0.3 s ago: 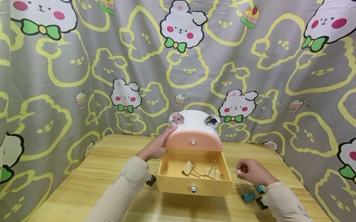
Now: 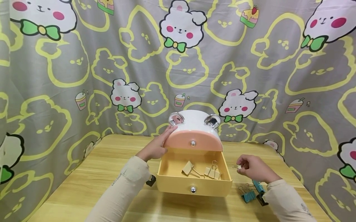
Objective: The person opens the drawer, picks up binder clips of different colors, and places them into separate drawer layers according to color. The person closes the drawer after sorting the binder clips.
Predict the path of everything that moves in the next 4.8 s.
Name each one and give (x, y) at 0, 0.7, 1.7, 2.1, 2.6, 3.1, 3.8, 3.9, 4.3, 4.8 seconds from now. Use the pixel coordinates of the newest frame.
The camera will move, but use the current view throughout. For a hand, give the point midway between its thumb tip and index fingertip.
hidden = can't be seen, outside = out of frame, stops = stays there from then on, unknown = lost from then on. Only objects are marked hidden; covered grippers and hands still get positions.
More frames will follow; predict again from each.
small yellow binder clip: (238, 167) (236, 160) (222, 154) (219, 154) (212, 167) (212, 167) hidden hidden hidden hidden
right hand: (238, 171) (236, 163) (222, 157) (219, 158) (218, 159) (224, 148) (225, 166) (226, 166) (222, 164) (222, 162)

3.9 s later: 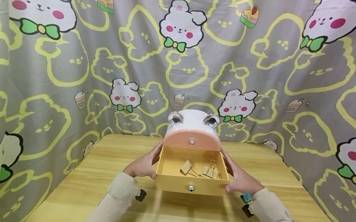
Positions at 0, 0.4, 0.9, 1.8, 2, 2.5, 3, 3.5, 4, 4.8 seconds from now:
yellow drawer: (192, 174) (192, 171) (192, 168) (190, 157) stops
gray-green drawer: hidden hidden hidden (189, 169) (189, 169) (189, 169) (189, 169) (188, 169) (188, 170) (189, 176)
left hand: (160, 155) (163, 155) (165, 155) (166, 148) (166, 148) (168, 139) (179, 137) stops
right hand: (225, 166) (221, 164) (221, 162) (219, 156) (219, 156) (217, 161) (191, 176) (186, 176) (186, 178) (186, 191)

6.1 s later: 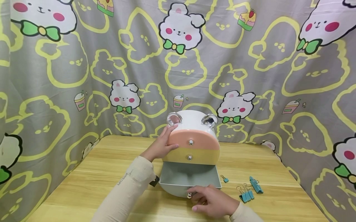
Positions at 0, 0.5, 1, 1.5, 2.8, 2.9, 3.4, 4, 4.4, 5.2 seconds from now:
pair of teal binder clips: (246, 196) (246, 196) (246, 196) hidden (245, 194) (245, 195) (245, 195) (245, 192) (244, 189) (241, 183)
right hand: (189, 203) (189, 204) (191, 203) (207, 187) (239, 196) (240, 196) (241, 197) (241, 192) (239, 189) (236, 182)

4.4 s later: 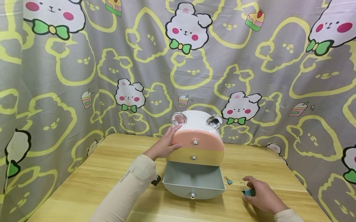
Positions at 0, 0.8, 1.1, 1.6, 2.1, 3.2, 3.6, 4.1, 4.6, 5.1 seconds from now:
pair of teal binder clips: (249, 192) (245, 186) (244, 184) (242, 182) (239, 180) (227, 175) (223, 175) (218, 174) (216, 174) (184, 182)
right hand: (243, 191) (240, 185) (239, 183) (237, 181) (234, 179) (223, 173) (219, 173) (214, 172) (212, 172) (217, 170)

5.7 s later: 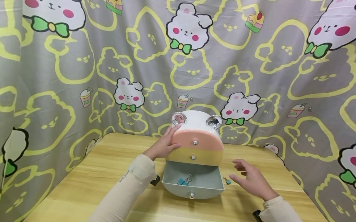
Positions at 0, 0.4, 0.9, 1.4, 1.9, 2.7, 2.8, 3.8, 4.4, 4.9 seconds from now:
large and small teal binder clips: (257, 185) (257, 185) (257, 185) (257, 186) (257, 187) (257, 187) (257, 187) (255, 184) (253, 183) (250, 181)
right hand: (232, 169) (242, 175) (250, 180) (254, 188) (255, 191) (256, 191) (256, 191) (253, 185) (251, 185) (247, 183)

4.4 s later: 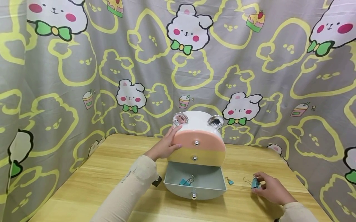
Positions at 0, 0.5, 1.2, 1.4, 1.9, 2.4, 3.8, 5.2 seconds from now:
large and small teal binder clips: (255, 183) (252, 181) (247, 178) (245, 177) (241, 176) (238, 175) (223, 173) (195, 180)
right hand: (254, 185) (250, 183) (245, 180) (243, 180) (240, 178) (237, 178) (221, 174) (224, 172)

